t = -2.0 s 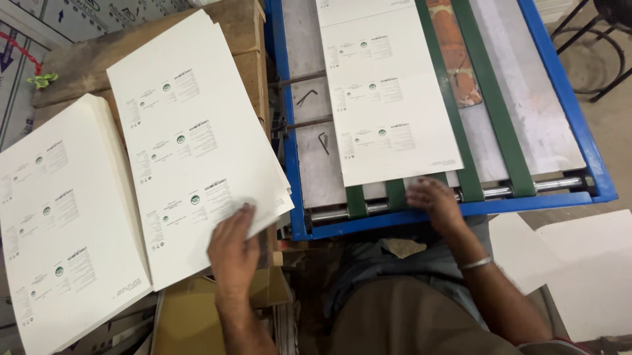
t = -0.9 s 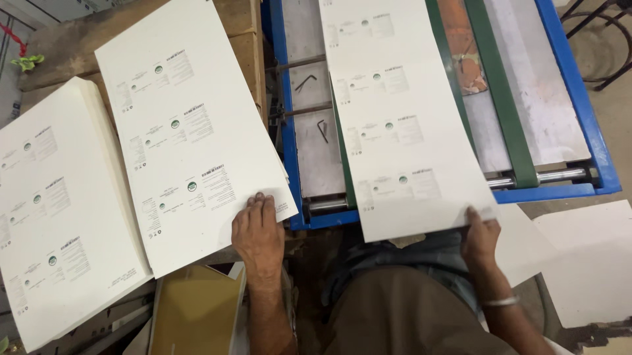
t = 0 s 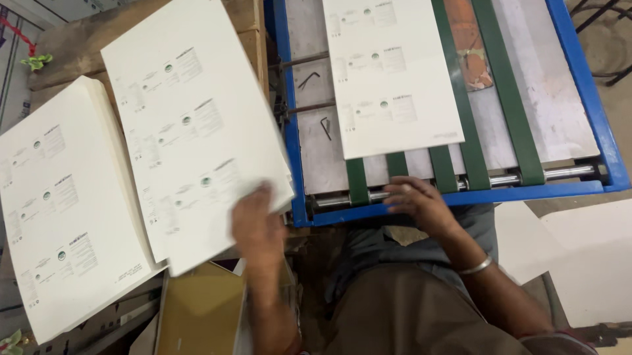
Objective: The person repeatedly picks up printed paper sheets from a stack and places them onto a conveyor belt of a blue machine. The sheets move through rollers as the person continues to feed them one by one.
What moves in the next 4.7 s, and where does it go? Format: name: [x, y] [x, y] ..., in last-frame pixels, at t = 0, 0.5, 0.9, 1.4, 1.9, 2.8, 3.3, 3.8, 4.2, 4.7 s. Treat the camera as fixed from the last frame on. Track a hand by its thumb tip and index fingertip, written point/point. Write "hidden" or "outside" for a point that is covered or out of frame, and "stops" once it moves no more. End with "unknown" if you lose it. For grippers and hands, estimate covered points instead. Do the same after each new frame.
printed white paper sheet: [197, 130] [372, 106] [413, 131] [407, 110] [391, 71] [391, 71] hidden hidden hidden hidden
printed white paper sheet: hidden [198, 122] [198, 122] [198, 122] [213, 126] [416, 124] [401, 97] [401, 46] stops
printed white paper sheet: hidden hidden hidden hidden hidden [199, 123] [199, 123] [249, 122] [359, 107] [404, 127]
left hand: [268, 210]/[268, 187] [301, 200]/[282, 180] [276, 203]/[274, 185] [279, 207]/[277, 188] [294, 212]/[290, 186] [272, 202]/[273, 184] [274, 208]/[274, 187] [346, 215]/[335, 186] [298, 196]/[278, 173] [273, 204]/[273, 187]
right hand: [405, 188]/[394, 182] [455, 162]/[456, 155] [478, 205]/[481, 195] [463, 171]/[466, 166] [388, 198]/[375, 191] [492, 205]/[494, 198] [463, 162]/[462, 162] [377, 206]/[362, 197] [455, 159]/[452, 151] [480, 212]/[479, 204]

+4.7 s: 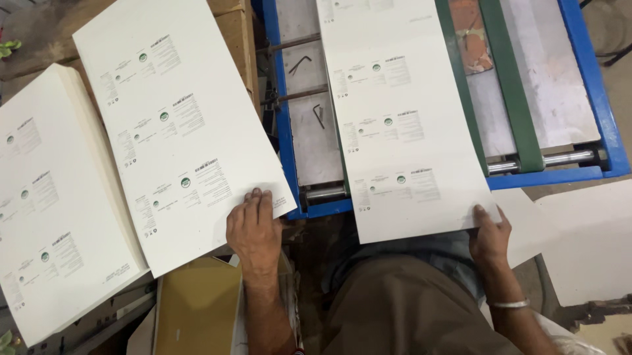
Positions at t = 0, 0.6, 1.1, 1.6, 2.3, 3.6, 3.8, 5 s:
printed white paper sheet: [407, 130] [403, 68] [403, 68] [403, 68] hidden hidden hidden hidden
printed white paper sheet: [181, 126] [182, 124] [274, 121] [419, 97] [404, 93] [380, 8] hidden hidden
printed white paper sheet: hidden hidden [182, 128] [182, 128] [182, 128] [411, 116] [408, 126] [420, 42]
printed white paper sheet: hidden hidden hidden hidden hidden [182, 122] [182, 122] [325, 105]
left hand: [267, 210]/[266, 192] [258, 217]/[252, 192] [378, 218]/[363, 189] [267, 206]/[264, 186] [274, 215]/[265, 191] [267, 203]/[268, 186] [269, 204]/[269, 187] [318, 203]/[299, 179]
right hand: [479, 207]/[478, 198] [437, 165]/[427, 164] [376, 190]/[364, 184] [484, 165]/[488, 154] [460, 160]/[458, 158] [482, 189]/[483, 182] [475, 207]/[475, 201] [433, 159]/[428, 153]

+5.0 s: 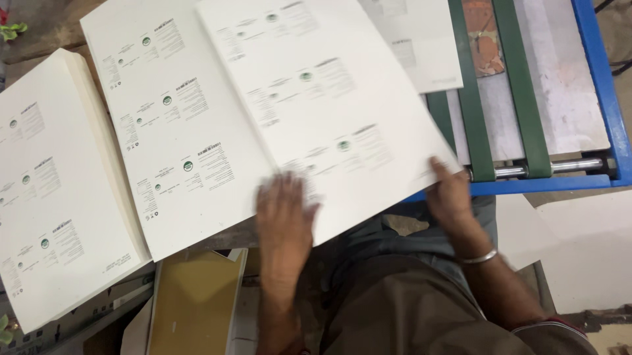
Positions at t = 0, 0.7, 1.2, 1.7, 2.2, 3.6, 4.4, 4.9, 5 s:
printed white paper sheet: [328, 104] [408, 123] [406, 75] [394, 49] hidden hidden hidden hidden hidden
printed white paper sheet: [170, 118] [170, 118] [183, 114] [274, 116] [411, 100] [393, 48] [393, 48] hidden hidden
printed white paper sheet: hidden hidden hidden [143, 127] [143, 127] [270, 116] [408, 121] [403, 82] [412, 69]
printed white paper sheet: hidden hidden hidden hidden hidden [142, 131] [142, 131] [178, 123] [178, 121]
left hand: [318, 201]/[300, 177] [273, 206]/[266, 188] [241, 217]/[237, 188] [365, 217]/[352, 186] [266, 196]/[263, 178] [366, 214]/[349, 181] [272, 205]/[271, 188] [226, 215]/[223, 190] [244, 219]/[238, 191]
right hand: [432, 160]/[427, 154] [474, 204]/[476, 195] [459, 152]/[448, 154] [378, 186]/[369, 175] [481, 171]/[487, 162] [382, 185]/[376, 168] [470, 206]/[471, 200] [442, 161]/[433, 164] [419, 172]/[410, 168]

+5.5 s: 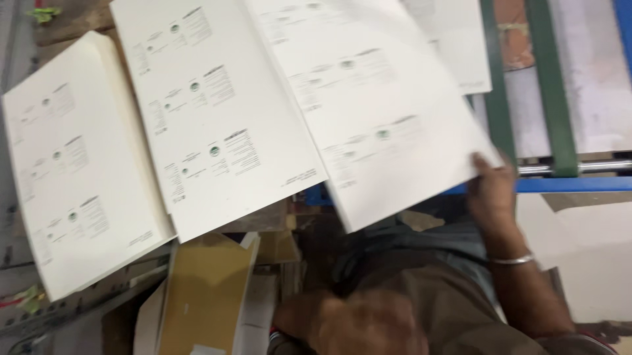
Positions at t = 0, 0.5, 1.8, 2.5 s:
printed white paper sheet: [370, 99] [453, 115] [399, 47] hidden
printed white paper sheet: [212, 101] [212, 101] [267, 108] [426, 106]
left hand: [406, 258]/[390, 211] [351, 229]/[326, 201] [354, 199]/[349, 178] [281, 195]/[277, 176]
right hand: [476, 152]/[475, 152] [520, 203]/[528, 195] [386, 187]/[369, 175] [501, 180]/[503, 172]

